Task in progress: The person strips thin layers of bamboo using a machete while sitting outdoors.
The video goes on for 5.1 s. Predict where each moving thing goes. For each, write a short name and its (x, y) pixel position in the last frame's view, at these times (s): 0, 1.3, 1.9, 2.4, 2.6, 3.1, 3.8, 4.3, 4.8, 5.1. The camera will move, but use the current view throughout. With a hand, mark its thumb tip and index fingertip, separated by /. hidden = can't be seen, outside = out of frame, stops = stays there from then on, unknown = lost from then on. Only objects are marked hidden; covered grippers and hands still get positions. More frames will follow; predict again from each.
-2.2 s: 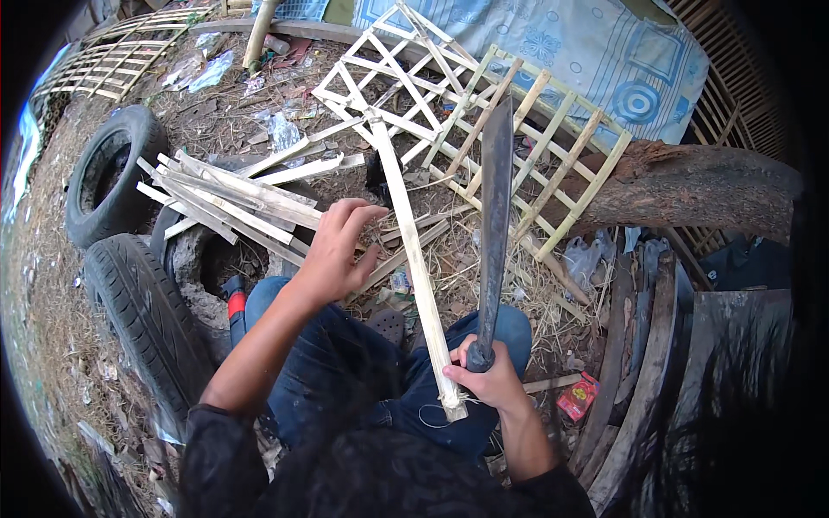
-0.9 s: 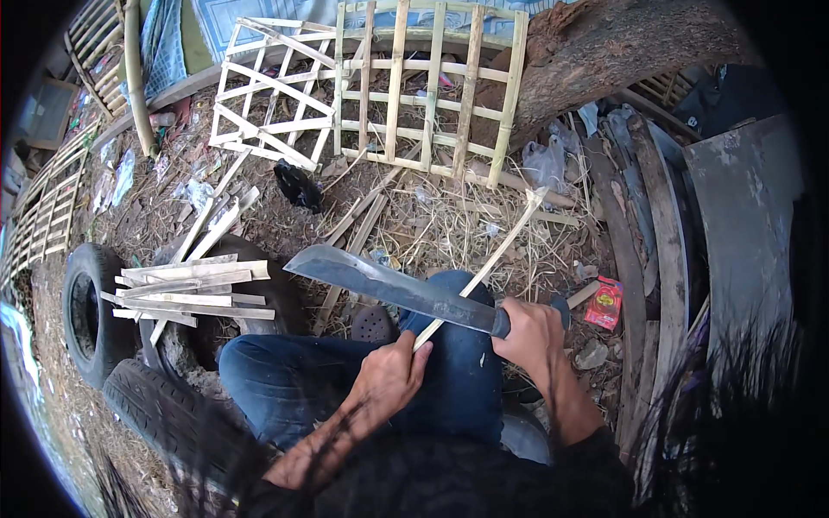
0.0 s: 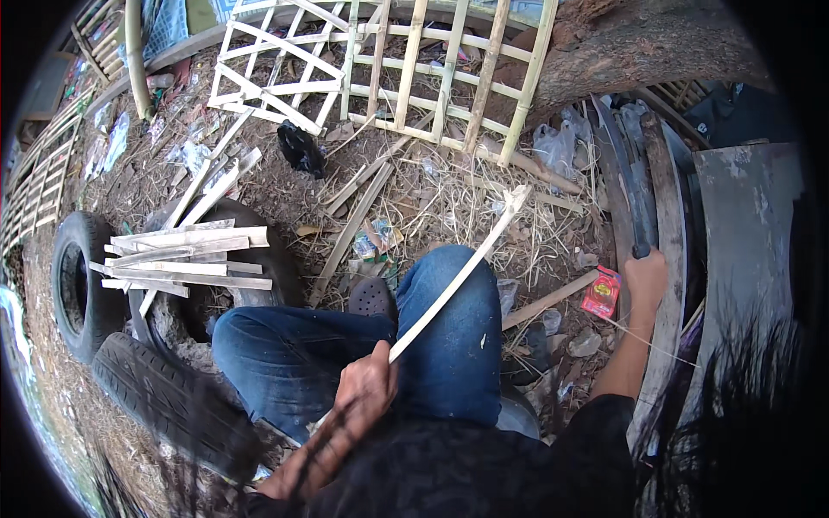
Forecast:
machete with dark handle: (632, 194) (415, 308) (411, 276) (428, 255) (439, 241) (555, 187) (512, 160) (449, 147) (387, 168) (474, 174)
long pale bamboo strip: (434, 308) (440, 309) (439, 312) (444, 309) (433, 279) (265, 189) (218, 232) (224, 302) (259, 294) (327, 273)
left hand: (396, 360)/(385, 363) (401, 358)/(411, 378) (397, 365)/(407, 378) (404, 352)/(408, 368) (404, 346)/(411, 359) (337, 268)/(356, 260) (332, 279)/(343, 261) (354, 301)/(359, 288) (363, 313)/(360, 303) (303, 340)/(289, 333)
right hand: (630, 254)/(638, 256) (492, 335)/(501, 314) (497, 326)/(503, 311) (501, 320)/(505, 308) (503, 318)/(507, 309) (505, 316)/(519, 312) (429, 332)/(450, 327) (440, 327)/(452, 310) (456, 317)/(471, 298) (516, 313)/(529, 305)

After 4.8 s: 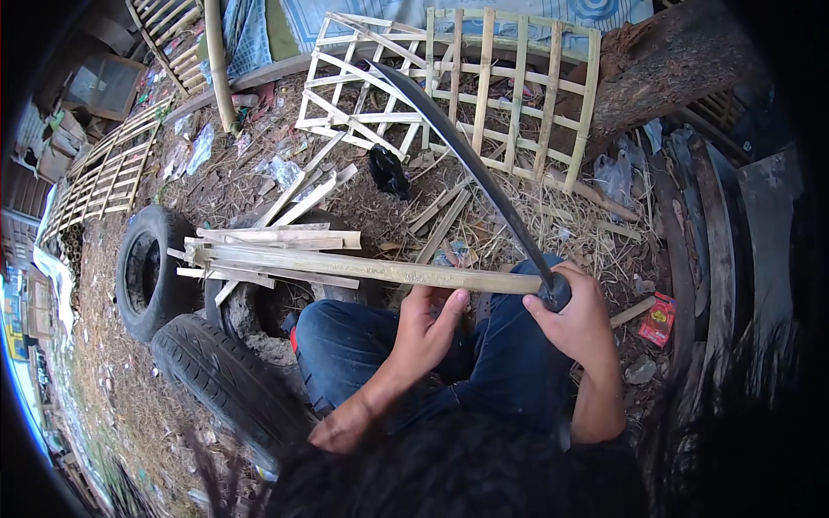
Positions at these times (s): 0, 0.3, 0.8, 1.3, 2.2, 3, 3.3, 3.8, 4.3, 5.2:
machete with dark handle: (482, 177) (546, 187) (628, 173) (500, 297) (500, 302) (497, 307) (497, 311) (494, 307) (509, 290) (492, 315)
long pale bamboo strip: (369, 268) (426, 262) (515, 263) (566, 292) (540, 303) (527, 313) (515, 322) (503, 328) (526, 311) (484, 348)
left hand: (457, 291)/(455, 283) (406, 305)/(399, 292) (464, 286)/(437, 271) (527, 333)/(510, 341) (514, 334)/(498, 348) (488, 351)/(468, 363) (479, 359)/(458, 367) (460, 372)/(441, 378) (488, 348)/(471, 371) (444, 381)/(418, 404)
right hand: (532, 301)/(545, 286) (580, 304)/(591, 299) (627, 290)/(637, 277) (572, 333)/(583, 321) (563, 337)/(576, 322) (559, 337)/(575, 325) (558, 339)/(574, 324) (559, 339)/(575, 323) (564, 335)/(580, 320) (560, 337)/(577, 327)

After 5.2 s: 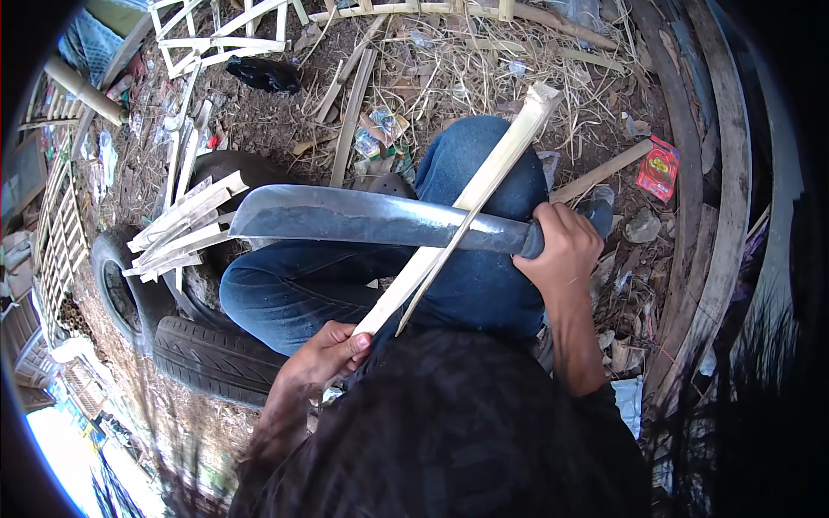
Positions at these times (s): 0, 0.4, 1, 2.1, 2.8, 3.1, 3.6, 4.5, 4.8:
machete with dark handle: (417, 223) (437, 188) (469, 153) (551, 79) (460, 184) (554, 54) (461, 176) (660, 105) (615, 88)
long pale bamboo strip: (417, 269) (381, 308) (406, 295) (467, 238) (467, 235) (469, 222) (471, 225) (476, 213) (479, 175)
left hand: (368, 335)/(354, 359) (341, 366)/(332, 384) (373, 346)/(359, 369) (408, 285)/(385, 315) (410, 292)/(387, 321) (412, 283)/(388, 308) (410, 285)/(385, 313) (413, 269)/(387, 301) (438, 229)/(412, 270)
right hand: (523, 234)/(544, 224) (538, 232)/(556, 215) (557, 220)/(566, 205) (618, 176)/(632, 166) (562, 219)/(575, 201) (612, 156)/(626, 151) (559, 204)/(570, 188) (573, 179)/(584, 188) (542, 204)/(556, 208)

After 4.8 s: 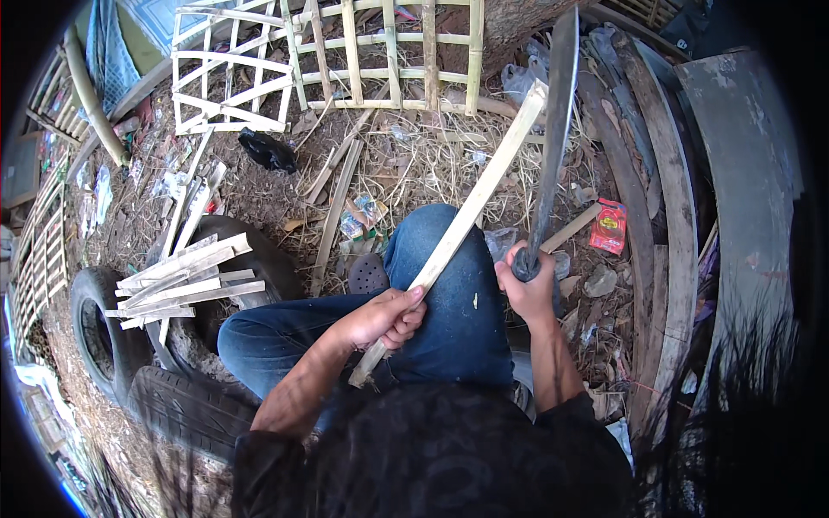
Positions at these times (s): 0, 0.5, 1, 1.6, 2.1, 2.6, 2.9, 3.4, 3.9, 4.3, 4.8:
machete with dark handle: (551, 162) (400, 254) (395, 258) (414, 254) (415, 248) (418, 244) (413, 248) (417, 236) (452, 207) (422, 289) (436, 236)
long pale bamboo strip: (451, 241) (449, 244) (447, 241) (446, 255) (430, 273) (399, 302) (375, 317) (357, 335) (398, 301) (425, 280) (428, 286)
left hand: (421, 285)/(400, 320) (425, 282)/(403, 318) (433, 274)/(413, 312) (432, 285)/(413, 318) (416, 302)/(398, 336) (367, 353)/(351, 382) (337, 374)/(325, 401) (315, 414)/(307, 435) (361, 357)/(344, 385) (390, 334)/(372, 363) (394, 337)/(373, 362)
right hand: (500, 261)/(512, 263) (487, 283)/(491, 257) (486, 278)/(491, 259) (501, 277)/(510, 261) (501, 278)/(511, 259) (506, 273)/(516, 258) (502, 273)/(512, 253) (509, 272)/(517, 251) (501, 278)/(506, 268) (506, 277)/(510, 265) (516, 264)/(523, 246)

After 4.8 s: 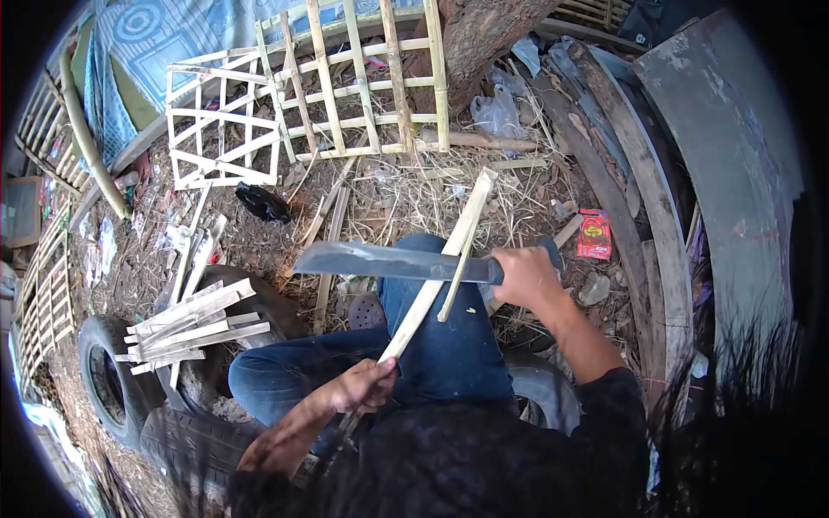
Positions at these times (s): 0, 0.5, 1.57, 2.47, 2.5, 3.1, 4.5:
machete with dark handle: (421, 265) (420, 276) (629, 162) (397, 281) (397, 282) (395, 283) (395, 301)
long pale bamboo strip: (417, 311) (419, 304) (437, 295) (434, 289) (434, 290) (435, 290) (410, 326)
left hand: (391, 360)/(373, 385) (393, 345)/(376, 371) (404, 344)/(388, 371) (411, 330)/(403, 361) (410, 330)/(403, 362) (399, 320)/(387, 354) (379, 383)/(381, 385)
right hand: (498, 281)/(502, 263) (504, 276)/(505, 263) (578, 213)/(579, 216) (474, 297)/(474, 276) (473, 298)/(473, 276) (470, 301)/(470, 275) (477, 310)/(484, 290)

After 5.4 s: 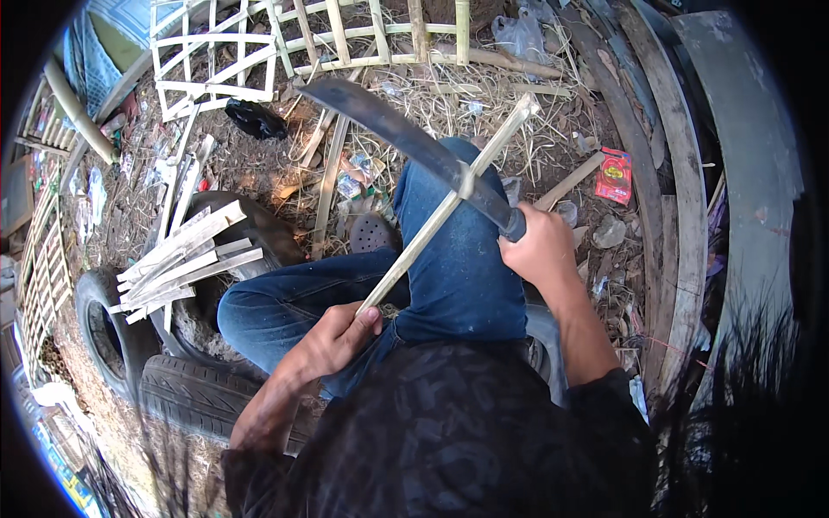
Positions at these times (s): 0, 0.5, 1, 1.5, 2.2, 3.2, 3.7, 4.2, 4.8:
machete with dark handle: (438, 162) (517, 126) (495, 139) (458, 206) (527, 101) (572, 105) (561, 92) (497, 131) (581, 92)
long pale bamboo strip: (421, 241) (447, 241) (451, 233) (450, 227) (453, 230) (462, 224) (470, 215) (464, 221) (473, 215)
left hand: (379, 310)/(378, 335) (410, 286)/(394, 318) (417, 286)/(400, 312) (418, 277)/(401, 308) (416, 291)/(402, 321) (423, 276)/(401, 310) (430, 269)/(405, 308) stops
right hand: (502, 236)/(513, 221) (565, 197)/(574, 192) (555, 215)/(563, 206) (555, 210)/(564, 199) (576, 177)/(583, 168) (584, 195)/(586, 191) (610, 166)/(617, 155) (576, 194)/(580, 181) (585, 190)/(587, 178)

